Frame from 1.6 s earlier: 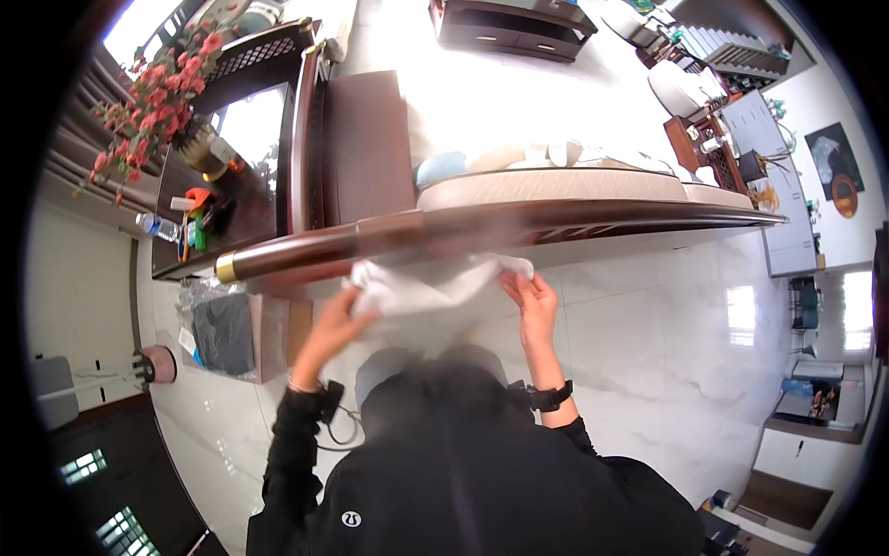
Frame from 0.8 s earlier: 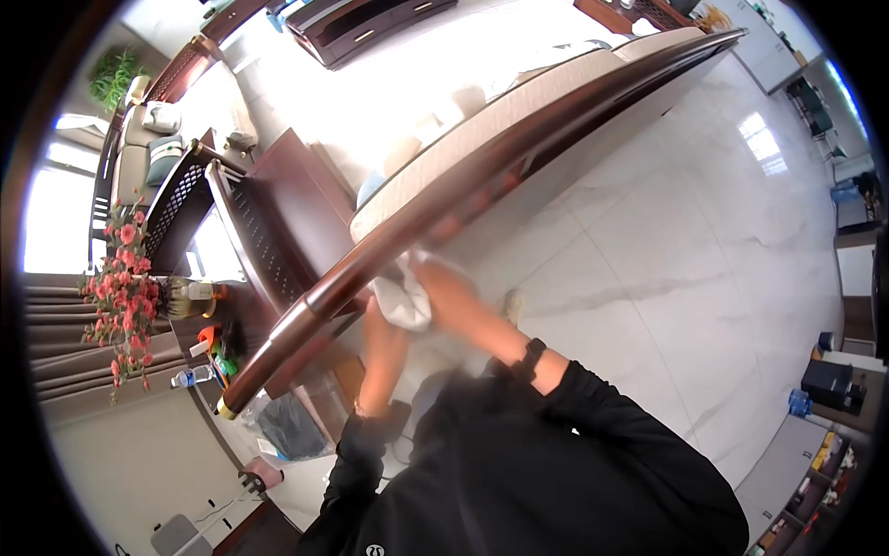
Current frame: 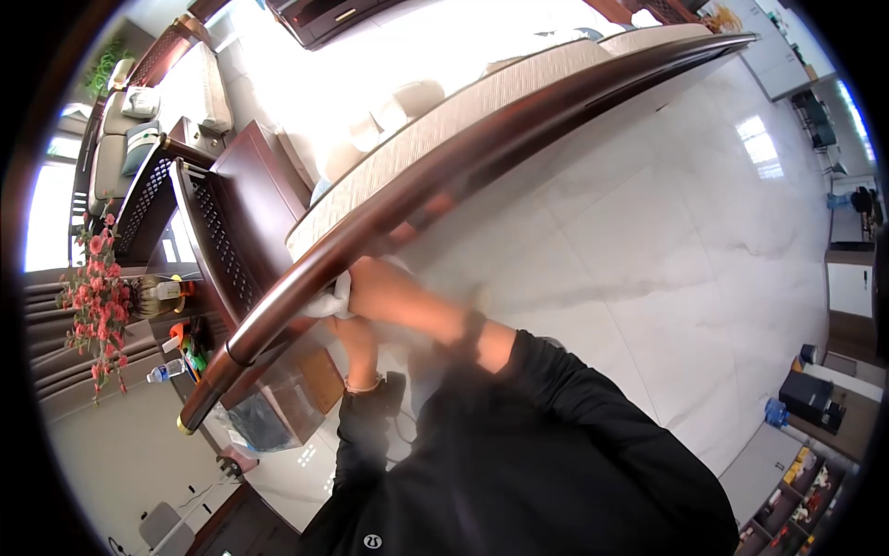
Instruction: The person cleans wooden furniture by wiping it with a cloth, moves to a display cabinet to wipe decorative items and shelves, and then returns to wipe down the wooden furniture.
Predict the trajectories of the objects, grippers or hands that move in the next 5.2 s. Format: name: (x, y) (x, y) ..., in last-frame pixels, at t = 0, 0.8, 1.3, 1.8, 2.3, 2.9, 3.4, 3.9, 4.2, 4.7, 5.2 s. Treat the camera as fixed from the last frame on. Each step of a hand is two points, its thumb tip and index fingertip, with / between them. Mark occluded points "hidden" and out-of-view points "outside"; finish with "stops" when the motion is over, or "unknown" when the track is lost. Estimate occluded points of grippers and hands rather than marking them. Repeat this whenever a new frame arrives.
white cleaning cloth: (329, 299) (394, 325) (367, 283) (456, 291) (422, 251) (456, 293) (514, 175) (668, 103) (704, 87) (732, 69) (748, 56)
left hand: (344, 287)/(334, 271) (387, 360)/(384, 331) (379, 278)/(378, 266) (447, 318)/(450, 298) (438, 246)/(428, 227) (455, 313)/(451, 293) (512, 155)/(480, 116) (689, 71)/(659, 70) (725, 62)/(700, 58) (747, 53)/(730, 49) (759, 46)/(747, 43)
right hand: (335, 294)/(336, 281) (421, 323)/(414, 284) (360, 293)/(355, 252) (479, 299)/(474, 252) (440, 220)/(434, 208) (492, 291)/(481, 254) (524, 223)/(529, 199) (657, 135)/(660, 122) (691, 118)/(694, 101) (717, 88)/(721, 79) (734, 67)/(737, 64)

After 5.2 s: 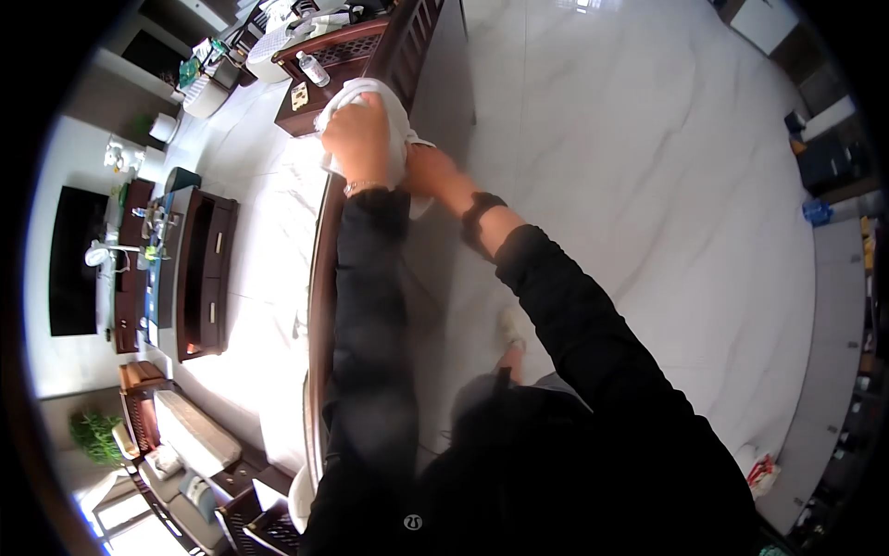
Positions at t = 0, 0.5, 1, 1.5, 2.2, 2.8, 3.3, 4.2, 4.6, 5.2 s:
white cleaning cloth: (390, 128) (362, 66) (363, 80) (333, 231) (351, 517) (351, 275) (409, 150) (396, 382) (414, 127) (438, 81)
left hand: (368, 96)/(356, 124) (363, 79)/(361, 82) (365, 105)/(345, 99) (356, 243)/(305, 270) (343, 499)/(348, 518) (365, 262)/(352, 284) (423, 164)/(398, 161) (424, 387)/(427, 382) (420, 148)/(420, 151) (442, 108)/(444, 104)
right hand: (401, 181)/(406, 149) (397, 146)/(399, 131) (426, 139)/(412, 117) (359, 189)/(326, 166) (351, 500)/(321, 492) (347, 239)/(320, 233) (428, 135)/(395, 125) (391, 363)/(368, 382) (428, 108)/(414, 113) (446, 51)/(425, 49)

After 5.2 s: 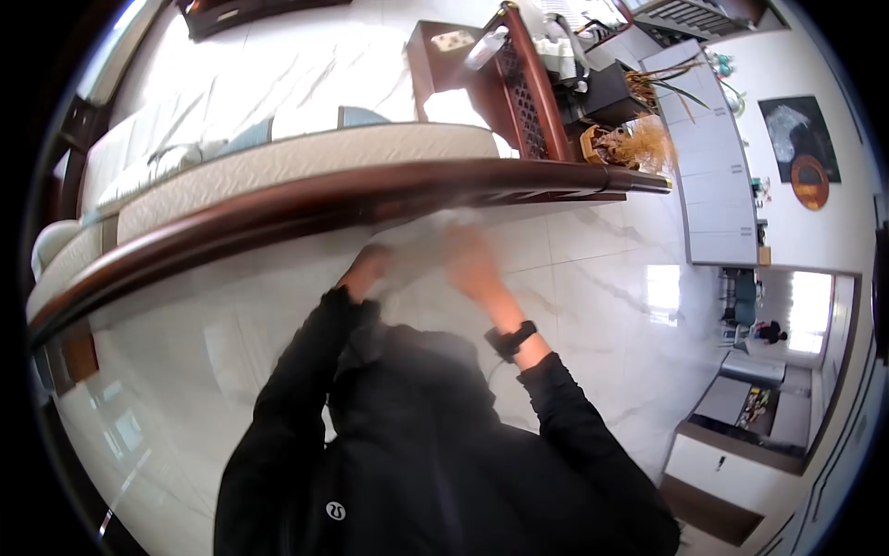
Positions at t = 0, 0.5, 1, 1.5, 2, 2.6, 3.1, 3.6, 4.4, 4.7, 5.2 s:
white cleaning cloth: (414, 246) (276, 269) (539, 219) (571, 221) (428, 284) (251, 491) outside outside outside outside outside
left hand: (387, 253)/(399, 251) (273, 286)/(267, 267) (521, 236)/(524, 231) (563, 246)/(564, 233) (402, 300)/(393, 303) (280, 528)/(279, 519) outside outside outside outside outside
right hand: (452, 256)/(450, 225) (321, 291)/(307, 260) (559, 235)/(564, 218) (584, 210)/(591, 199) (466, 272)/(465, 242) (231, 449)/(226, 442) outside outside outside outside outside

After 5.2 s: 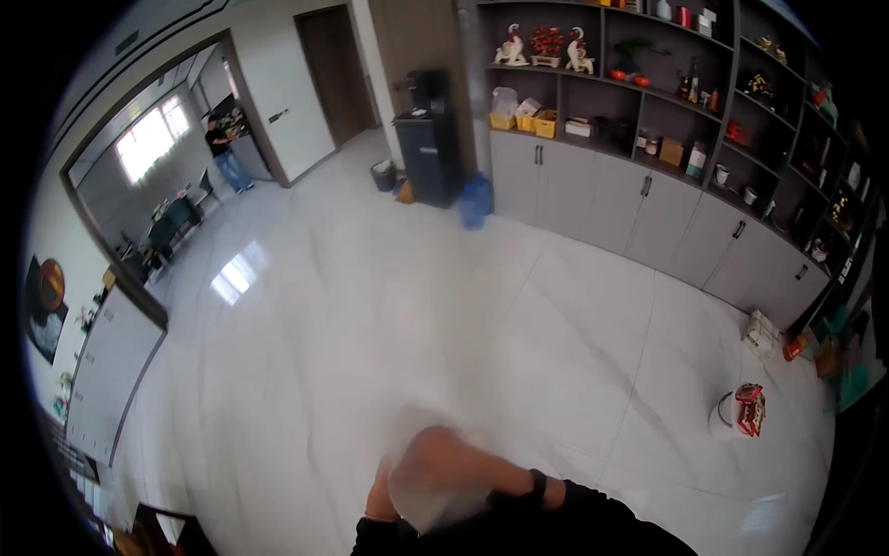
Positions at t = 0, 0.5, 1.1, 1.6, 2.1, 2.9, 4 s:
white cleaning cloth: (431, 498) (490, 241) (521, 143) (521, 125) (556, 122) (550, 73) (559, 71)
left hand: (416, 471)/(417, 456) (463, 220)/(491, 234) (489, 131)/(499, 138) (508, 120)/(508, 123) (530, 114)/(530, 121) (534, 83)/(537, 87) (541, 68)/(543, 68)
right hand: (406, 475)/(412, 469) (496, 208)/(489, 213) (553, 145)/(539, 146) (543, 122)/(539, 123) (585, 127)/(584, 127) (553, 67)/(554, 68) (566, 68)/(571, 72)

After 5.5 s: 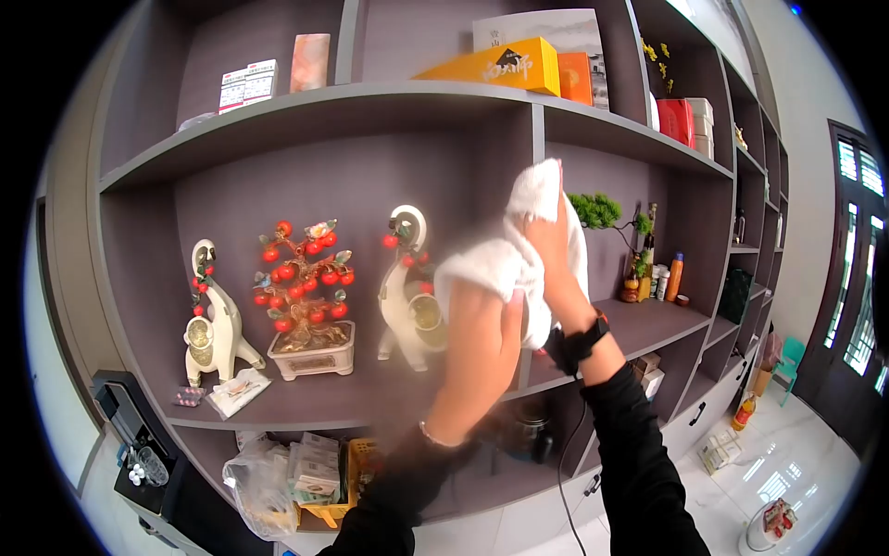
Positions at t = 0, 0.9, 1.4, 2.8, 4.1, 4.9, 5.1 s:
white cleaning cloth: (517, 257) (570, 227) (694, 208) (738, 225) (735, 266) (728, 317) (725, 325)
left hand: (518, 296)/(512, 268) (558, 236)/(546, 208) (709, 226)/(696, 210) (741, 225)/(734, 213) (730, 279)/(728, 269) (721, 323)/(719, 319) (717, 330)/(716, 328)
right hand: (513, 215)/(547, 171) (551, 185)/(522, 158) (675, 156)/(666, 134) (739, 192)/(734, 174) (732, 249)/(731, 247) (718, 302)/(718, 300) (717, 311)/(717, 308)

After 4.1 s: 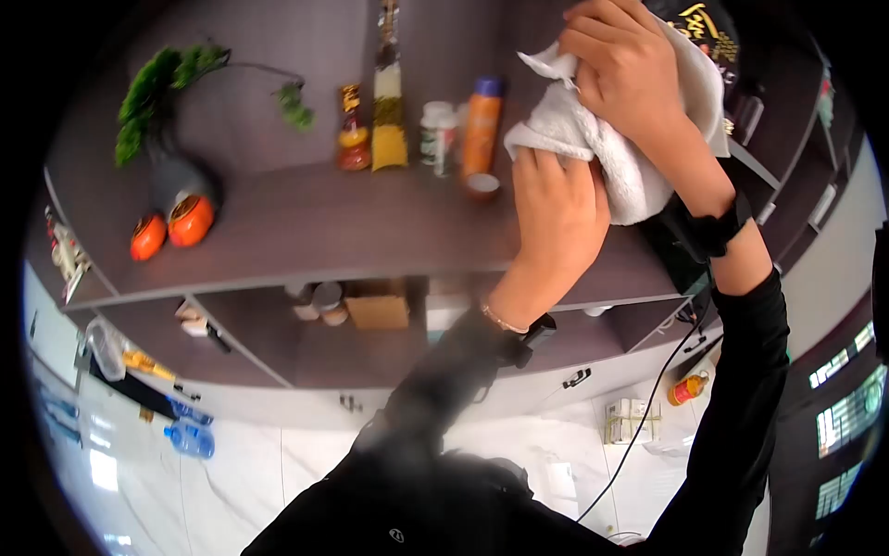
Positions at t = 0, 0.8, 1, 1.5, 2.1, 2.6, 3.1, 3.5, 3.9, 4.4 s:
white cleaning cloth: (604, 139) (543, 290) (522, 307) (353, 290) (302, 302) (494, 308) (631, 292) (615, 293) (529, 353) (486, 325)
left hand: (588, 179)/(577, 140) (506, 294)/(505, 282) (482, 306)/(484, 300) (307, 282)/(307, 253) (289, 273)/(272, 258) (492, 291)/(459, 270) (635, 300)/(622, 280) (634, 317)/(630, 296) (550, 365)/(539, 330) (516, 332)/(500, 317)
right hand: (585, 66)/(580, 55) (520, 233)/(522, 226) (511, 256)/(512, 248) (408, 258)/(410, 251) (331, 283)/(330, 254) (520, 311)/(516, 284) (669, 290)/(668, 267) (653, 286)/(650, 274) (578, 346)/(568, 339) (513, 332)/(508, 327)

